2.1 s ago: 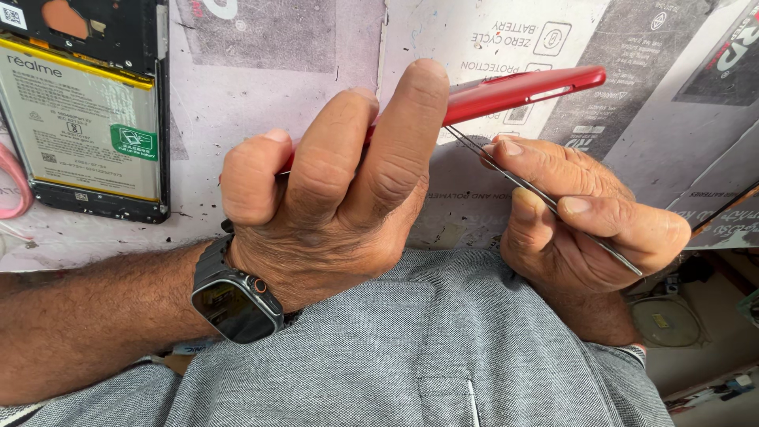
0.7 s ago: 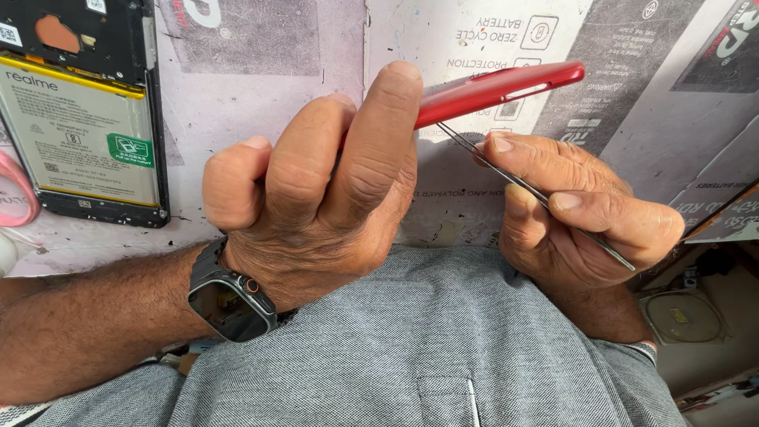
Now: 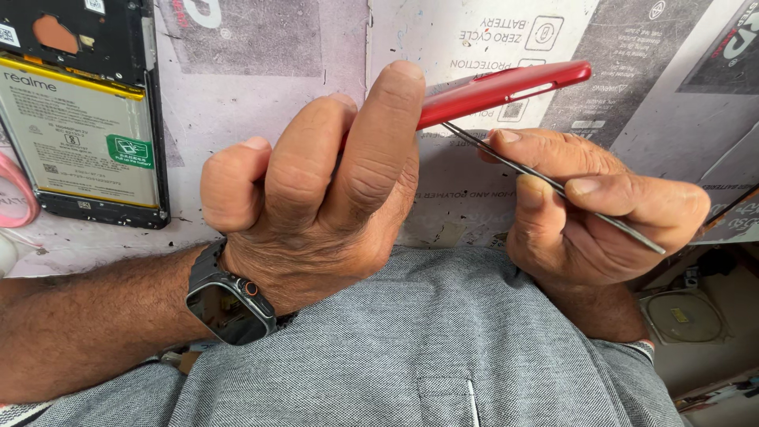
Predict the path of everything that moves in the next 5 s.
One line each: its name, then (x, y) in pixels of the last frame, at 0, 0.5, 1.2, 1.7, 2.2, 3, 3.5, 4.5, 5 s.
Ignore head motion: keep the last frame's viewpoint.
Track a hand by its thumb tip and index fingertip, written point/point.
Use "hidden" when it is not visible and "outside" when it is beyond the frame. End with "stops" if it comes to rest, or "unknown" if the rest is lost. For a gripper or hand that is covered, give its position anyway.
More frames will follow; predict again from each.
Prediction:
red phone back cover: (440, 106) (435, 106) (429, 108) (424, 111) (421, 112) stops
metal tweezers: (554, 185) (555, 182) (553, 182) (547, 185) (547, 185) (548, 190) (551, 191) (545, 190) (543, 198)
left hand: (354, 150)/(358, 107) (353, 145)/(357, 90) (353, 150)/(350, 104) (353, 149)/(351, 89) (353, 150)/(351, 96) (348, 152)/(348, 101) (356, 155)/(352, 101) (350, 156)/(350, 111) (352, 154)/(347, 124)
right hand: (537, 192)/(579, 180) (534, 184)/(596, 172) (534, 182)/(593, 173) (532, 186)/(588, 178) (533, 185)/(582, 172) (530, 191)/(582, 180) (537, 199)/(590, 185) (530, 190)/(574, 181) (531, 205)/(580, 188)

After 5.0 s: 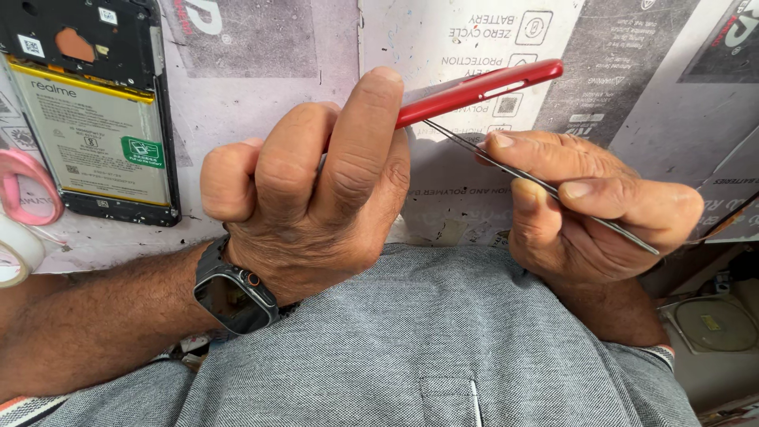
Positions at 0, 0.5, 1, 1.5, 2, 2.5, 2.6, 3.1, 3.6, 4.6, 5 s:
metal tweezers: (542, 185) (539, 181) (531, 190) (525, 195) (532, 190) (529, 190) (529, 190) (529, 192) (527, 193) (482, 209) (481, 212)
right hand: (530, 192)/(579, 174) (523, 179)/(573, 168) (511, 188)/(549, 174) (504, 212)/(541, 194) (516, 194)/(560, 177) (512, 194)/(556, 177) (511, 195)/(554, 177) (509, 192)/(555, 175) (510, 205)/(551, 182) (453, 195)/(485, 200) (454, 188)/(491, 194)

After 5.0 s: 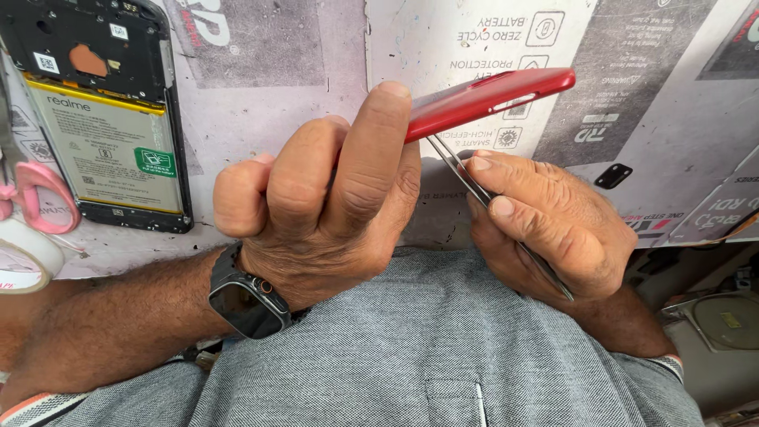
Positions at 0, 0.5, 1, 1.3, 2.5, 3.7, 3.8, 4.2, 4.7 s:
red phone back cover: (427, 117) (432, 114) (429, 113) (430, 113) (421, 117) (412, 120) stops

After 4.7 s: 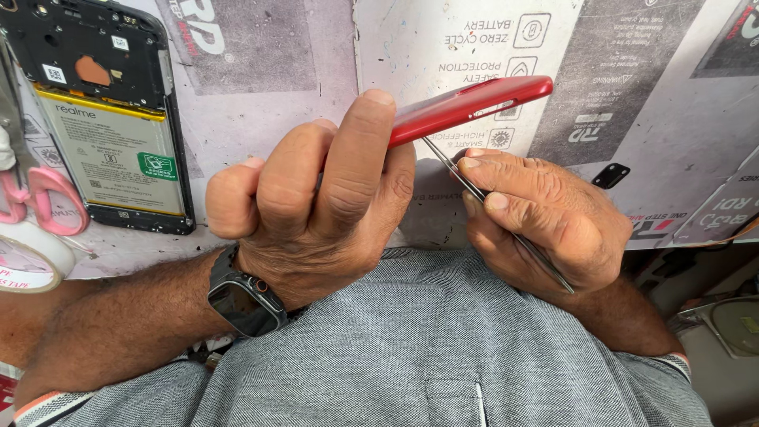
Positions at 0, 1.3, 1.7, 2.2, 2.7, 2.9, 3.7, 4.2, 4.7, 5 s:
red phone back cover: (409, 122) (414, 125) (415, 125) (418, 100) (424, 119) (426, 122) (416, 107) (423, 107) (431, 115) (433, 119)
metal tweezers: (495, 211) (509, 209) (516, 204) (525, 187) (534, 199) (531, 199) (551, 170) (550, 170) (553, 177) (547, 193)
left hand: (365, 156)/(351, 123) (365, 159)/(359, 128) (362, 148)/(357, 108) (360, 147)/(367, 113) (371, 156)/(361, 123) (368, 161)/(360, 125) (351, 148)/(353, 90) (340, 147)/(352, 90) (347, 156)/(352, 129) (348, 157)/(354, 139)
right hand: (459, 188)/(496, 189) (477, 189)/(514, 184) (481, 178)/(521, 175) (494, 170)/(531, 169) (494, 172)/(540, 175) (491, 172)/(535, 176) (513, 157)/(554, 158) (517, 157)/(555, 155) (519, 164)/(559, 153) (506, 172)/(547, 165)

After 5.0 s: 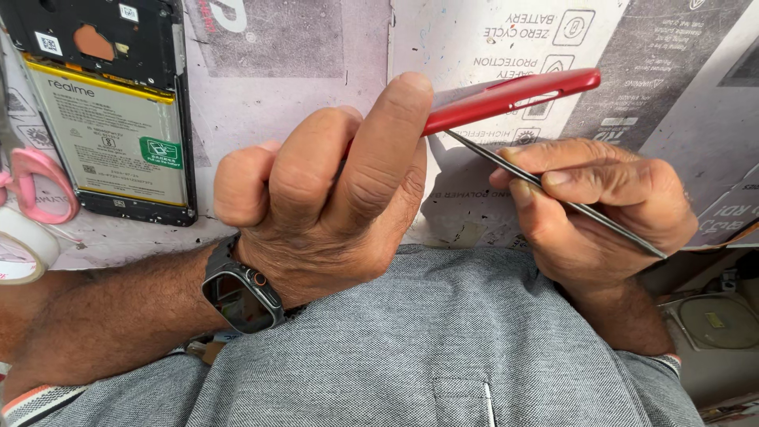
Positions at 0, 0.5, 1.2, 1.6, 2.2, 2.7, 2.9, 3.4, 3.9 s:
red phone back cover: (446, 115) (451, 116) (422, 100) (427, 103) (423, 102) (421, 103) stops
metal tweezers: (554, 192) (546, 198) (536, 189) (539, 187) (539, 186) (535, 187) stops
left hand: (357, 150)/(365, 132) (364, 151)/(379, 93) (361, 148)/(368, 123) (369, 147)/(381, 117) (355, 143)/(367, 113) (360, 145)/(373, 111) (362, 148)/(369, 120) (346, 140)/(363, 109) (336, 154)/(347, 133)
right hand: (514, 170)/(556, 165) (507, 178)/(543, 169) (498, 174)/(547, 172) (505, 175)/(547, 169) (501, 172)/(539, 164) (501, 172)/(537, 165) (502, 172)/(538, 168) (505, 171)/(540, 166) (494, 172)/(537, 166)

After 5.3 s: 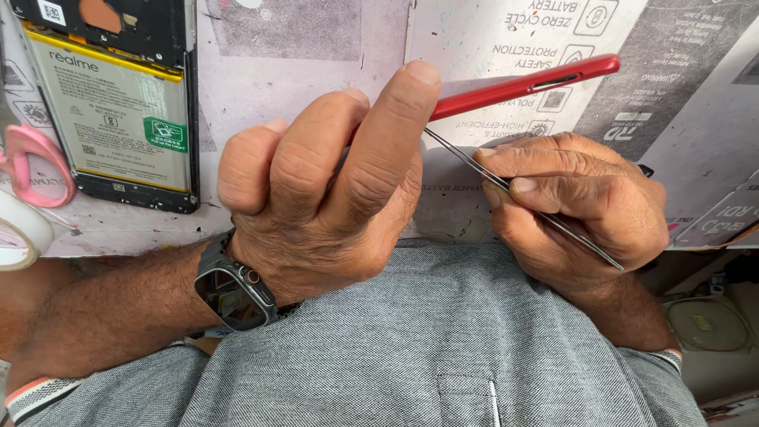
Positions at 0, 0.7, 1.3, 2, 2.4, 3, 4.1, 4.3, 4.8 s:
red phone back cover: (452, 106) (454, 113) (452, 122) (454, 119) (453, 121) (439, 116) stops
metal tweezers: (524, 198) (527, 200) (522, 208) (519, 214) (516, 212) (512, 206) (503, 207) stops
left hand: (351, 146)/(371, 133) (350, 156)/(368, 133) (353, 159)/(378, 118) (352, 158)/(378, 121) (348, 152)/(382, 104) (376, 144)/(371, 153) (398, 153)/(381, 171) (402, 153)/(382, 170) (396, 151)/(382, 168)
right hand: (486, 174)/(530, 183) (480, 172)/(520, 178) (471, 176)/(516, 189) (470, 184)/(516, 189) (463, 176)/(510, 190) (470, 190)/(519, 190) (464, 183)/(514, 196) (460, 179)/(511, 197) (456, 184)/(504, 195)

